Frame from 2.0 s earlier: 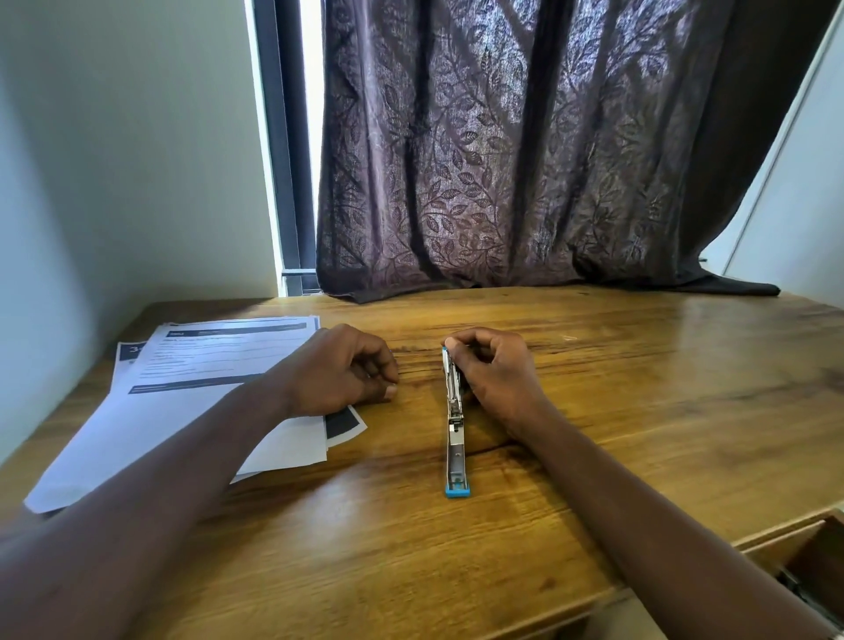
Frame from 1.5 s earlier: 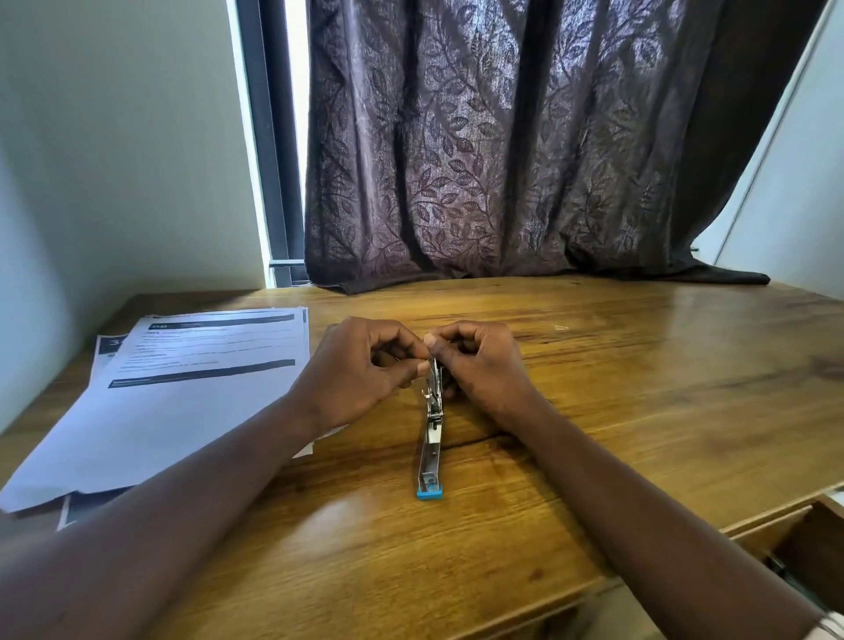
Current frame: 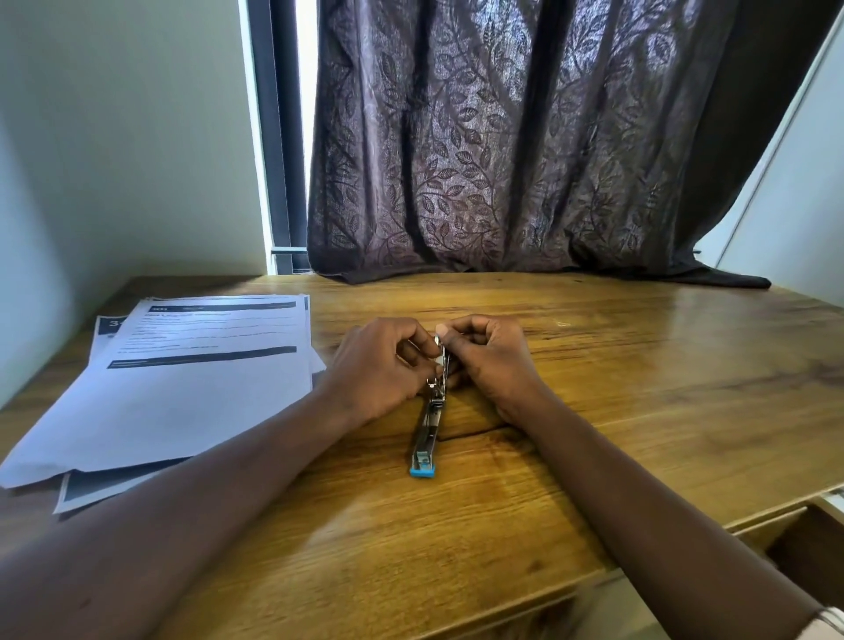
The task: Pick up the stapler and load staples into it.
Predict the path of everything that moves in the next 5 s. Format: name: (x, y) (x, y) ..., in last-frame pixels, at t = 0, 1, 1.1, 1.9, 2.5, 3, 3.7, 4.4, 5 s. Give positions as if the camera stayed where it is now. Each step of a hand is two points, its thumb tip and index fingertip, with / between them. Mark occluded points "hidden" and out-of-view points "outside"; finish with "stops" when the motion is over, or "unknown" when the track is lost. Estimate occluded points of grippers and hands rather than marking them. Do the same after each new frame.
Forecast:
small metal stapler with blue tips: (434, 402) (455, 409) (443, 410) (435, 389) (448, 385) (445, 382) (452, 308) (413, 312) (409, 330)
left hand: (436, 370)/(439, 355) (449, 377)/(438, 358) (448, 370)/(434, 346) (434, 351)/(435, 338) (439, 361)/(432, 360) (422, 378)/(444, 344) (441, 355)/(434, 339) (395, 349)/(405, 323) (404, 360)/(406, 330)
right hand: (439, 330)/(440, 336) (438, 335)/(435, 335) (437, 337)/(432, 339) (435, 340)/(435, 327) (440, 334)/(435, 323) (450, 324)/(446, 318) (465, 297)/(451, 292) (430, 351)/(435, 305) (431, 363)/(426, 308)

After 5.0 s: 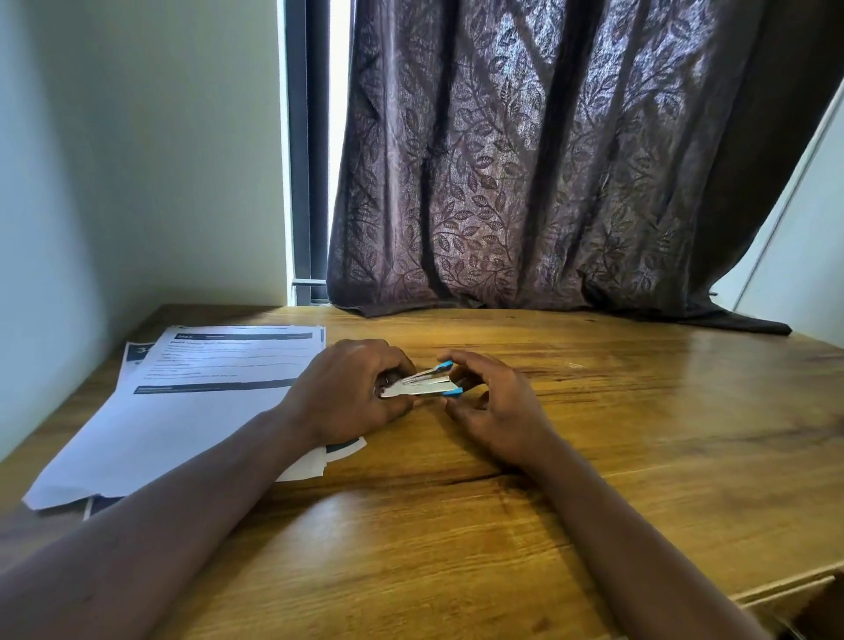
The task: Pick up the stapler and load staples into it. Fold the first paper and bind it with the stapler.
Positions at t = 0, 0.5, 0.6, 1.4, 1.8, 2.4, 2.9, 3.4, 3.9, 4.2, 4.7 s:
small metal stapler with blue tips: (422, 384) (435, 400) (440, 401) (393, 396) stops
white sheet printed 3653 Desk Lamp Bulb Replacement: (215, 395) (215, 395) (215, 395) (202, 389) (187, 369) (209, 329) (232, 321) (252, 314) (241, 308) (252, 320) (248, 294)
left hand: (415, 398)/(418, 368) (356, 348)/(343, 311) (286, 321)/(253, 292) (178, 376)/(118, 315) (153, 315)/(154, 322) (159, 293)/(136, 280) (186, 306)/(184, 279) (214, 324)/(209, 287) (205, 308)/(205, 290) (214, 324)/(218, 288) (212, 296)/(216, 283)
right hand: (441, 402)/(438, 347) (443, 401)/(444, 357) (436, 400)/(442, 349) (271, 367)/(297, 344) (295, 351)/(319, 317) (327, 330)/(352, 274) (346, 329)/(344, 307) (358, 323)/(367, 292) (363, 313)/(366, 302) (356, 329)/(358, 294) (367, 306)/(368, 289)

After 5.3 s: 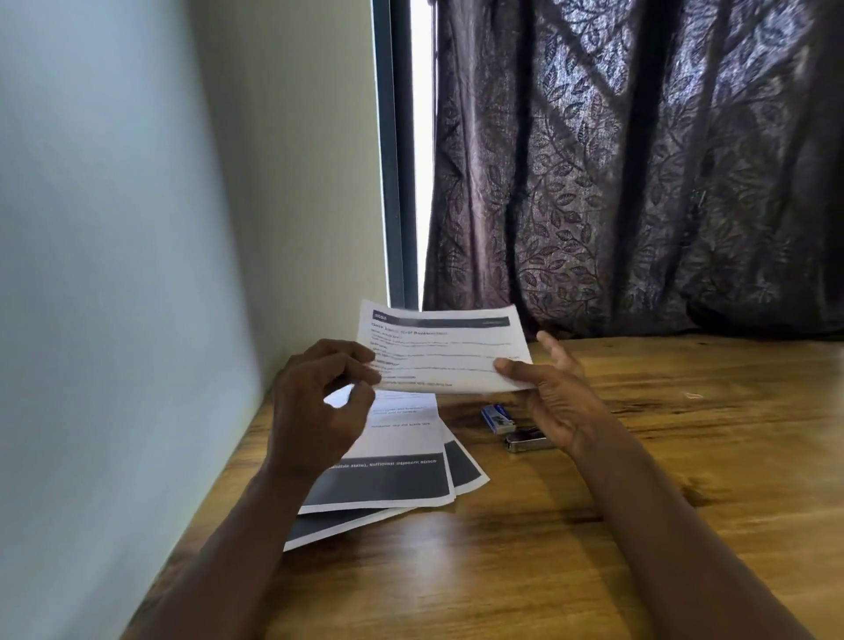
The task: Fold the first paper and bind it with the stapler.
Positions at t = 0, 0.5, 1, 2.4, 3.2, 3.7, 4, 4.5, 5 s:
white sheet printed 3653 Desk Lamp Bulb Replacement: (444, 355) (436, 368) (428, 400) (443, 437) (445, 488) (440, 498) (433, 498) (456, 500) (446, 504)
left hand: (363, 380)/(370, 378) (364, 372)/(337, 339) (361, 379)/(345, 353) (355, 398)/(366, 384) (373, 458)/(378, 444) (365, 469)/(369, 439) (530, 458)/(504, 420) (516, 531)/(450, 447) (491, 549)/(416, 452)
right hand: (494, 367)/(529, 333) (482, 381)/(490, 336) (475, 384)/(477, 364) (481, 372)/(484, 366) (490, 428)/(477, 416) (482, 434)/(475, 430) (489, 444)/(479, 429) (485, 441)/(476, 426) (468, 446)/(483, 435)

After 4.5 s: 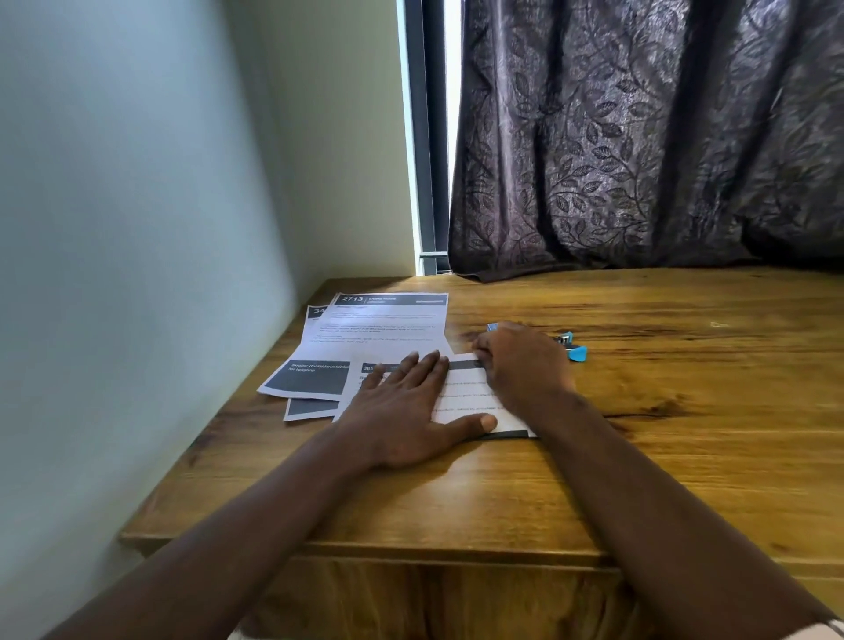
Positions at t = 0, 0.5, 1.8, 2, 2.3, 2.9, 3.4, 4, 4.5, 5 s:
white sheet printed 3653 Desk Lamp Bulb Replacement: (446, 397) (435, 399) (424, 399) (421, 403) (426, 401) (431, 394) (444, 394) (538, 409) (575, 419) (579, 423)
left hand: (486, 419)/(446, 354) (458, 427)/(416, 356) (458, 430)/(415, 354) (440, 421)/(395, 354) (390, 421)/(343, 352) (341, 405)/(322, 351) (390, 331)/(399, 321) (464, 360)/(481, 337) (533, 313)/(531, 312) (586, 334)/(576, 323)
right hand: (479, 351)/(473, 339) (460, 353)/(480, 347) (417, 353)/(421, 347) (414, 359)/(423, 345) (413, 361)/(423, 348) (406, 360)/(435, 347) (425, 350)/(448, 330) (498, 352)/(502, 354) (533, 359)/(540, 366) (534, 358)/(540, 359)

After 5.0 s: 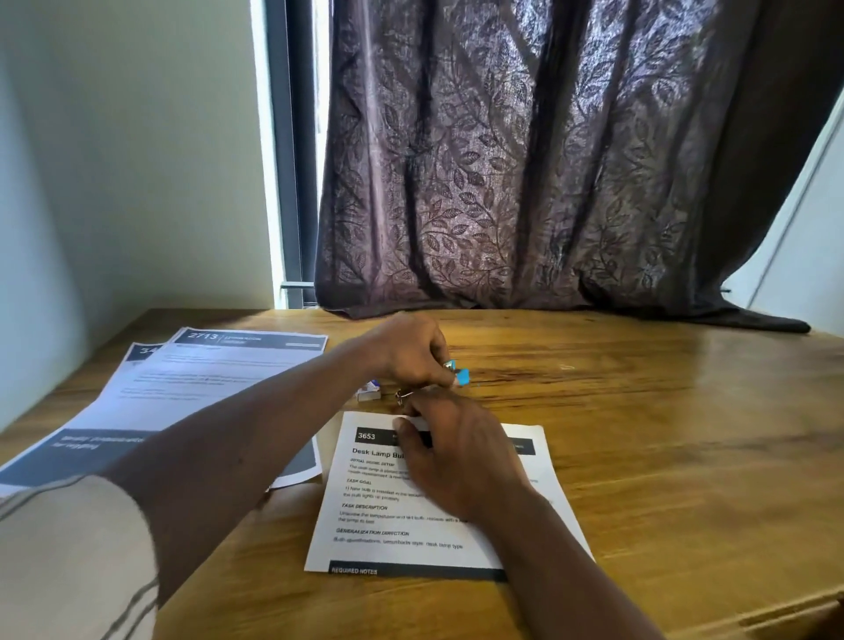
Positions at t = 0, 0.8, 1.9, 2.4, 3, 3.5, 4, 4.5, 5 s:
small metal stapler with blue tips: (433, 384) (301, 387) (322, 408) (324, 408) (307, 365) (301, 386) (305, 394) (308, 394) (372, 426)
white sheet printed 3653 Desk Lamp Bulb Replacement: (446, 491) (444, 453) (438, 458) (438, 458) (438, 457) (495, 428) (499, 368) (477, 383) (500, 367)
left hand: (455, 382)/(445, 369) (308, 386)/(326, 385) (331, 412)/(339, 410) (334, 412)/(350, 404) (312, 377)/(324, 358) (317, 392)/(324, 363) (320, 398)/(331, 368) (322, 400)/(330, 367) (372, 427)/(399, 392)
right hand: (398, 416)/(405, 415) (394, 380)/(411, 386) (383, 390)/(400, 388) (383, 390)/(400, 387) (390, 387)/(404, 387) (447, 369)/(443, 376) (461, 336)/(462, 340) (456, 365)/(472, 349) (452, 375)/(481, 359)

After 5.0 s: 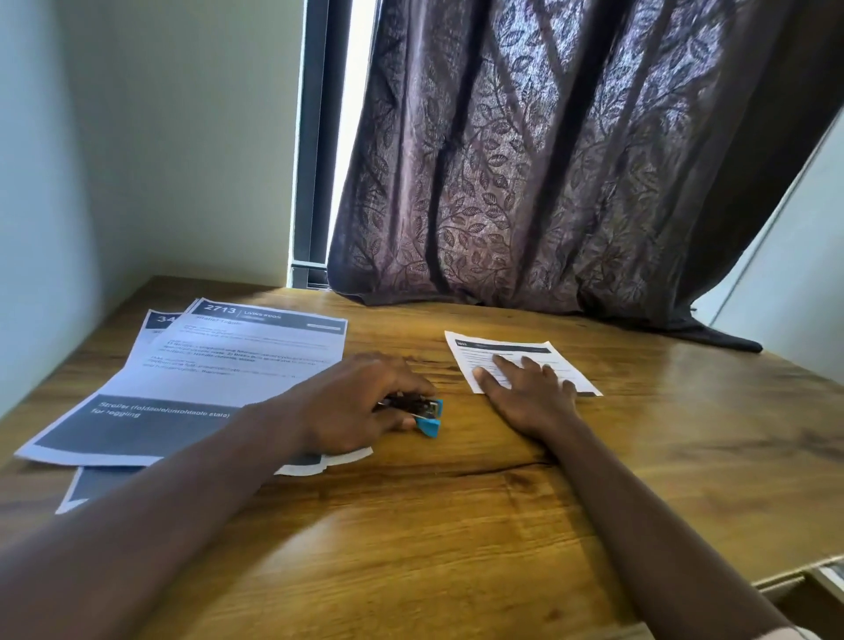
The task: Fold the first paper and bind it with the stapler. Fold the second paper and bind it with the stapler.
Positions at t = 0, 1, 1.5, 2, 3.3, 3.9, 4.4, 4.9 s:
small metal stapler with blue tips: (410, 412) (428, 424) stops
dark-banded sheet printed 2713 Stroller Toggle: (228, 371) (243, 374) (237, 371) (267, 293) (343, 285) (339, 325) (336, 324) (355, 328)
left hand: (413, 413)/(438, 381) (211, 344)/(164, 321) (189, 328)/(169, 326) (187, 238)/(193, 252) (251, 275)/(257, 236) (254, 273)/(256, 253) (255, 255)/(250, 263) (311, 291)/(290, 259)
right hand: (476, 368)/(495, 355) (294, 374)/(301, 344) (295, 376)/(302, 355) (345, 301)/(377, 260) (402, 295)/(408, 266) (395, 303)/(410, 269) (406, 294)/(405, 284) (424, 279)/(424, 278)

